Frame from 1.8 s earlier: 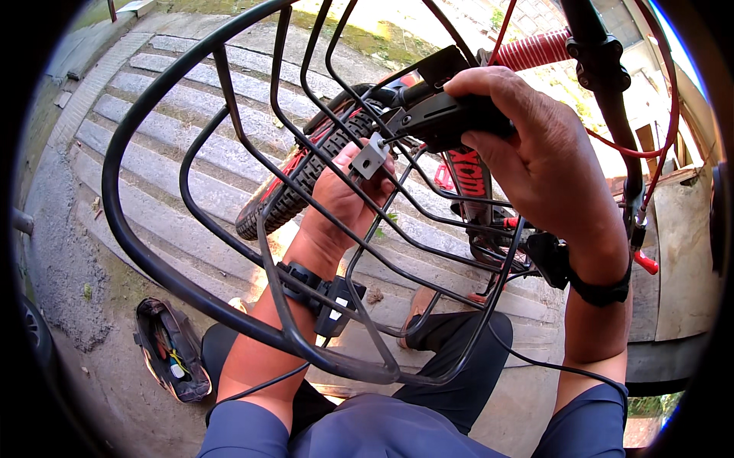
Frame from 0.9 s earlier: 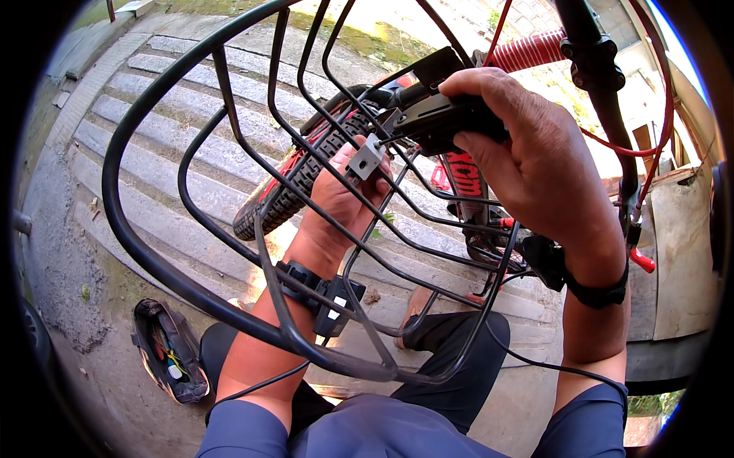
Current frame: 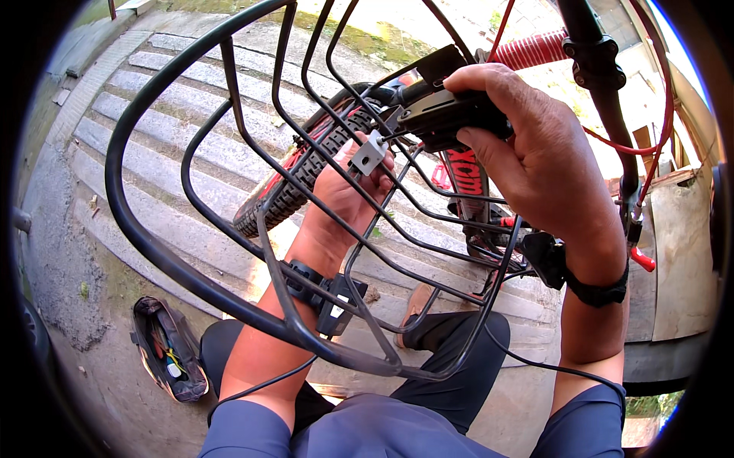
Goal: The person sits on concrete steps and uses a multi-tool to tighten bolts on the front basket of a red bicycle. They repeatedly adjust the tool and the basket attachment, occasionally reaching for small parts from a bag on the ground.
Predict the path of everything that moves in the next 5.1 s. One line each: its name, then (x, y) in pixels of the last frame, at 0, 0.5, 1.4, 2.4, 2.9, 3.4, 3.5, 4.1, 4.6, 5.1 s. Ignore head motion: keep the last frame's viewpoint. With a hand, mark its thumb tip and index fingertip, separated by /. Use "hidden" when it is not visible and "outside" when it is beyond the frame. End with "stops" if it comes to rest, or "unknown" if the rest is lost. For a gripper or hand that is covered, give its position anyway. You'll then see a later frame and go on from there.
black folding multi-tool: (455, 117) (457, 118) hidden (455, 115) (459, 118) (497, 124) (525, 142) (541, 318) (563, 345) (389, 366)
left hand: (353, 135)/(375, 138) (354, 134)/(372, 139) (356, 138)/(375, 138) (354, 132)/(377, 148) (356, 133)/(374, 146) (350, 143)/(368, 153) (341, 151)/(355, 158) (268, 231)/(267, 217) (114, 281)/(110, 271) (191, 323)/(191, 317)

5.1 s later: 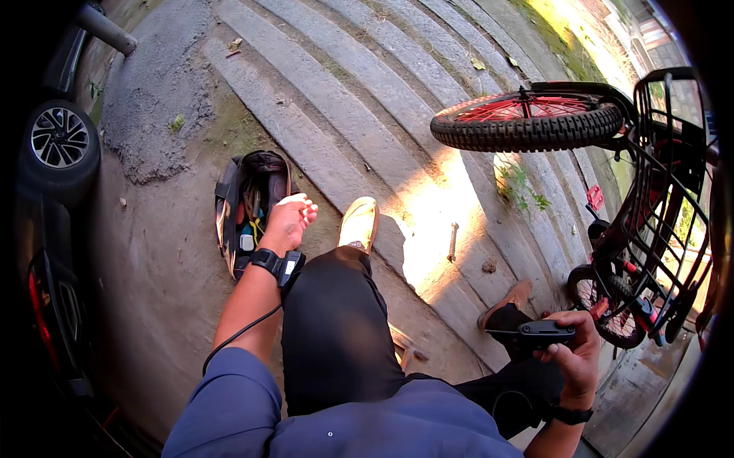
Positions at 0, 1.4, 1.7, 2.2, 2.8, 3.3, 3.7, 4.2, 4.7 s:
black folding multi-tool: (544, 333) (496, 255) (494, 255) (498, 293) (523, 339) (561, 378) (563, 382) (560, 367) (560, 367)
small silver metal plate: (652, 156) (652, 156) (652, 156) (652, 156) (652, 156) (652, 156) (652, 156) (652, 156) (628, 139)
left hand: (304, 201)/(306, 195) (304, 181)/(299, 178) (311, 156)/(305, 155) (289, 151)/(289, 145) (292, 145)/(296, 132) (569, 370)/(562, 342) (570, 371)/(555, 378) (559, 363)/(552, 363) (555, 370)/(552, 357)
right hand: (552, 347)/(565, 320) (510, 265)/(513, 241) (506, 265)/(512, 243) (506, 304)/(513, 279) (529, 353)/(540, 328) (559, 392)/(577, 367) (574, 397)/(589, 371) (685, 211)/(684, 200) (641, 156)/(638, 129)

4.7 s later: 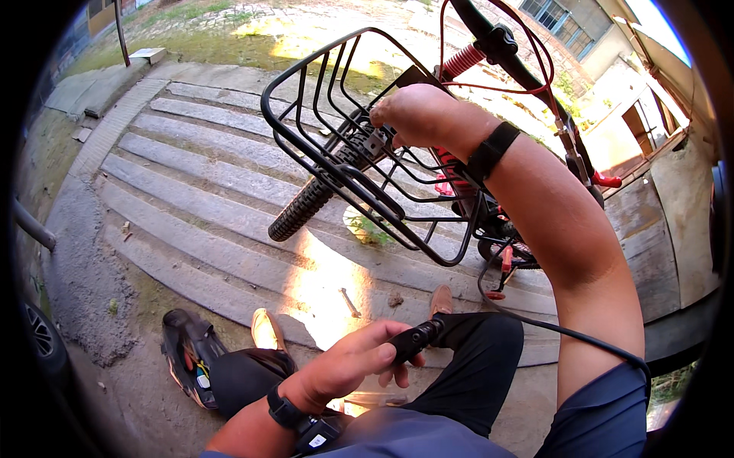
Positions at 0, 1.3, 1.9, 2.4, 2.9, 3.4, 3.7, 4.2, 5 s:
black folding multi-tool: (415, 340) (414, 343) (425, 430) (421, 419) hidden hidden hidden hidden (353, 368)
small silver metal plate: (375, 141) (391, 128) (495, 304) (395, 312) (330, 322) (258, 280) stops
bent black metal bracket: hidden (375, 294) (375, 294) (375, 294) (375, 294) (375, 294) (375, 294) (364, 289) (225, 285)
left hand: (391, 346)/(414, 337) (395, 353)/(411, 337) (416, 440)/(424, 418) (411, 430)/(417, 405) (381, 412)/(373, 399) (357, 390)/(354, 390) (354, 388)/(351, 390) (358, 388)/(354, 384) (352, 382)/(337, 364)
right hand: (399, 139)/(383, 123) (409, 123)/(409, 120) (493, 315)/(486, 312) (397, 324)/(402, 330) (333, 329)/(333, 331) (312, 297)/(312, 283) (371, 314)/(372, 304) (369, 306)/(369, 299) (320, 316)/(318, 305)

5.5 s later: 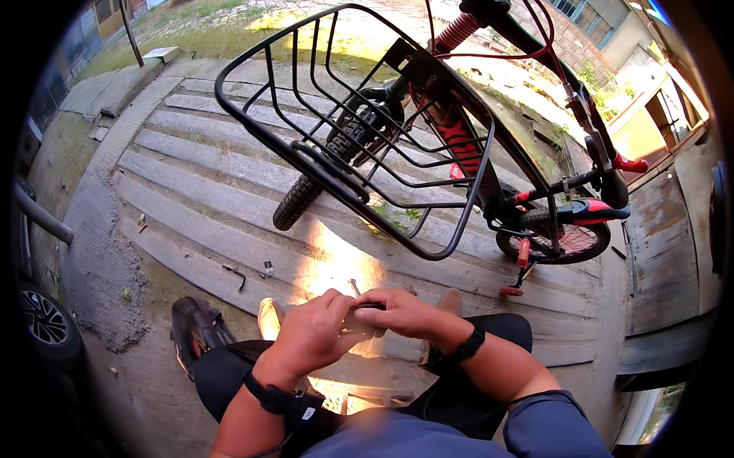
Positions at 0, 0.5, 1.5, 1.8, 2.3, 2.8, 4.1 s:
black folding multi-tool: (365, 314) (413, 290) (359, 293) (340, 290) (328, 287) stops
red and black bicycle with wire basket: (459, 140) (459, 140) (459, 140) (459, 140) (459, 140) (459, 140) (467, 154)
left hand: (362, 337)/(355, 306) (389, 297)/(367, 263) (343, 278)/(353, 278) (326, 269)/(339, 273) (329, 271)/(328, 266) (331, 276)/(329, 268) (333, 272)/(329, 260)
right hand: (357, 313)/(350, 312) (419, 284)/(410, 278) (379, 319)/(375, 293) (393, 294)/(389, 271) (499, 219)/(502, 197) (598, 182)/(622, 164) (608, 157)/(596, 149)

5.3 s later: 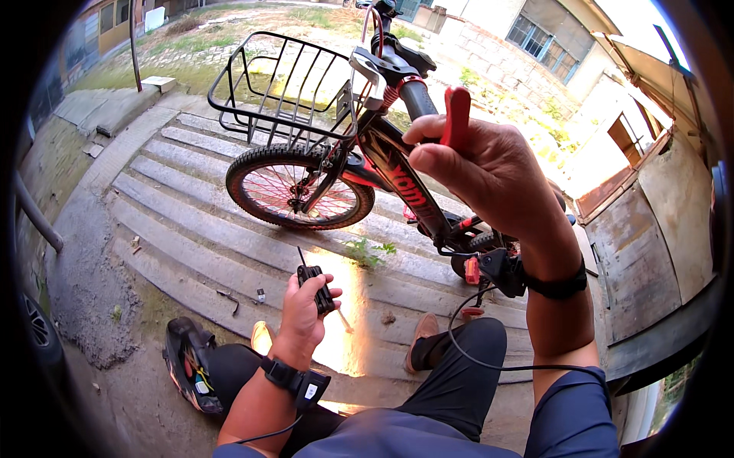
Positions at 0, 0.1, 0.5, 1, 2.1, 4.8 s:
black folding multi-tool: (315, 290) (314, 291) (314, 291) (315, 290) (331, 134) (420, 184)
red and black bicycle with wire basket: (405, 183) (402, 182) (400, 184) (398, 180) (420, 190) (455, 225)
left hand: (319, 277)/(317, 272) (318, 277)/(316, 273) (318, 278)/(316, 274) (321, 282)/(316, 273) (350, 99)/(349, 81) (443, 120)/(449, 125)
right hand: (417, 156)/(415, 153) (416, 142)/(409, 147) (400, 116)/(389, 116) (323, 49)/(332, 83) (480, 133)/(453, 119) (495, 301)/(495, 300)

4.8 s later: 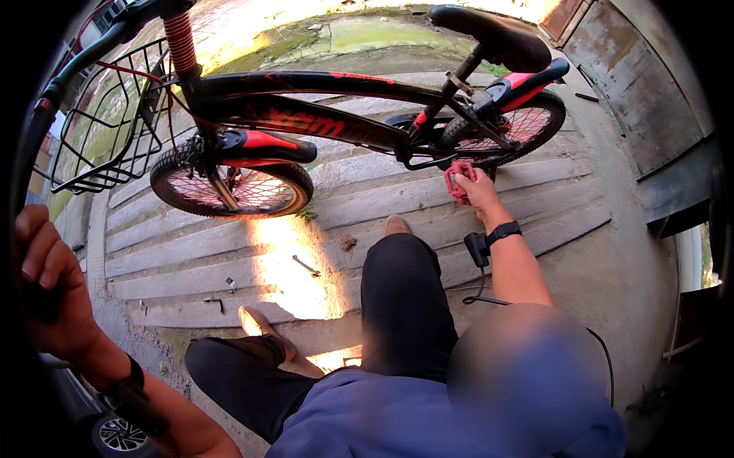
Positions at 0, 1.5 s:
red and black bicycle with wire basket: (315, 123) (274, 124)
right hand: (456, 175)/(458, 173) (305, 118)/(299, 114)

